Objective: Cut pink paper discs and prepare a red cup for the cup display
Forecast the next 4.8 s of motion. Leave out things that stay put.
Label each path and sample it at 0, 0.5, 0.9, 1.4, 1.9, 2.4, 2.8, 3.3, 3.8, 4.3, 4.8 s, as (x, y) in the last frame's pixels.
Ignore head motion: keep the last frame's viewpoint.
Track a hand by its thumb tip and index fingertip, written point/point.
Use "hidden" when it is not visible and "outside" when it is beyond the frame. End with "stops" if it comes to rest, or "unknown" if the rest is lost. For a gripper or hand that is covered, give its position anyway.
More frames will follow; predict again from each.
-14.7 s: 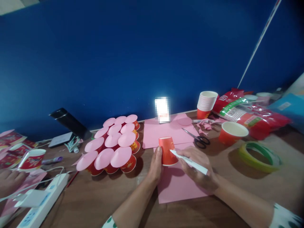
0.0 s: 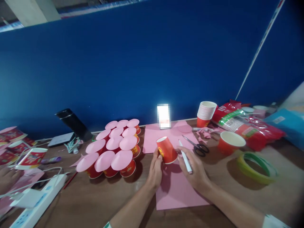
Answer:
red paper cup: (167, 150) (170, 152) (172, 152) (180, 144) (175, 143) (167, 139) (167, 139) (165, 139) (159, 141) stops
white marker pen: (185, 158) (187, 158) (189, 152) (198, 146) (189, 141) (179, 137) (179, 134) (171, 133) (172, 136) (188, 161) (191, 147)
right hand: (181, 157)/(177, 149) (181, 155)/(179, 147) (182, 154)/(183, 141) (188, 145)/(193, 134) (179, 143)/(184, 131) (171, 141)/(174, 129) (173, 136)/(174, 126) (164, 137)/(166, 126) (168, 140)/(167, 127) (182, 169)/(183, 147) (196, 159)/(188, 148)

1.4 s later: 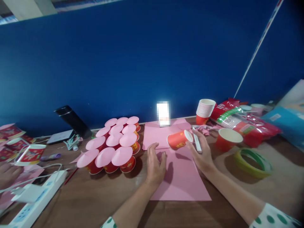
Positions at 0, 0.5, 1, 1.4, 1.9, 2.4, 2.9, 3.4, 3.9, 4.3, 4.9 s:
red paper cup: (180, 140) (175, 139) (166, 135) (166, 136) (164, 136) (158, 138) (158, 138) (158, 138) (158, 138) (159, 138) (165, 136)
white marker pen: (197, 142) (188, 137) (178, 134) (179, 131) (171, 130) (172, 133) (187, 156) (190, 144) (197, 136) stops
left hand: (163, 153)/(160, 145) (175, 165)/(175, 165) (175, 168)/(175, 167) (175, 167)/(175, 167) (176, 168)/(175, 167) (176, 168)/(175, 166) (175, 168)/(175, 167) (177, 168)/(176, 165) (174, 163)/(175, 160) (158, 137)/(150, 131) (157, 129)/(157, 128)
right hand: (187, 141)/(192, 130) (178, 139)/(183, 128) (170, 138)/(173, 126) (172, 133)/(174, 123) (164, 134)/(166, 123) (167, 137)/(167, 124) (181, 164)/(182, 143) (195, 155)/(187, 145) (197, 139)/(194, 134) (195, 140)/(193, 136) (197, 140)/(195, 134)

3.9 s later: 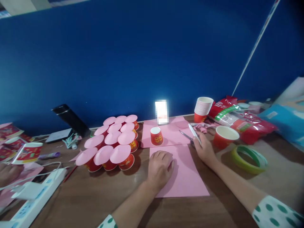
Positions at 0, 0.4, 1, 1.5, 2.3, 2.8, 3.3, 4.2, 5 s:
red paper cup: (156, 136) (157, 136) (163, 134) (163, 136) (161, 140) (168, 141) (166, 139) (163, 135) (163, 135)
white marker pen: (194, 134) (193, 135) (195, 134) (194, 135) (193, 136) (193, 136) (193, 136) (187, 145) (166, 151)
left hand: (172, 161)/(173, 158) (156, 135)/(148, 129) (155, 127)/(155, 126) unknown
right hand: (194, 137)/(192, 133) (193, 138)/(191, 134) (195, 138)/(193, 132) (193, 139)/(191, 134) (193, 139)/(191, 135) (193, 139)/(191, 134) (193, 139)/(191, 134) (189, 150)/(187, 151) (178, 147)/(178, 151)

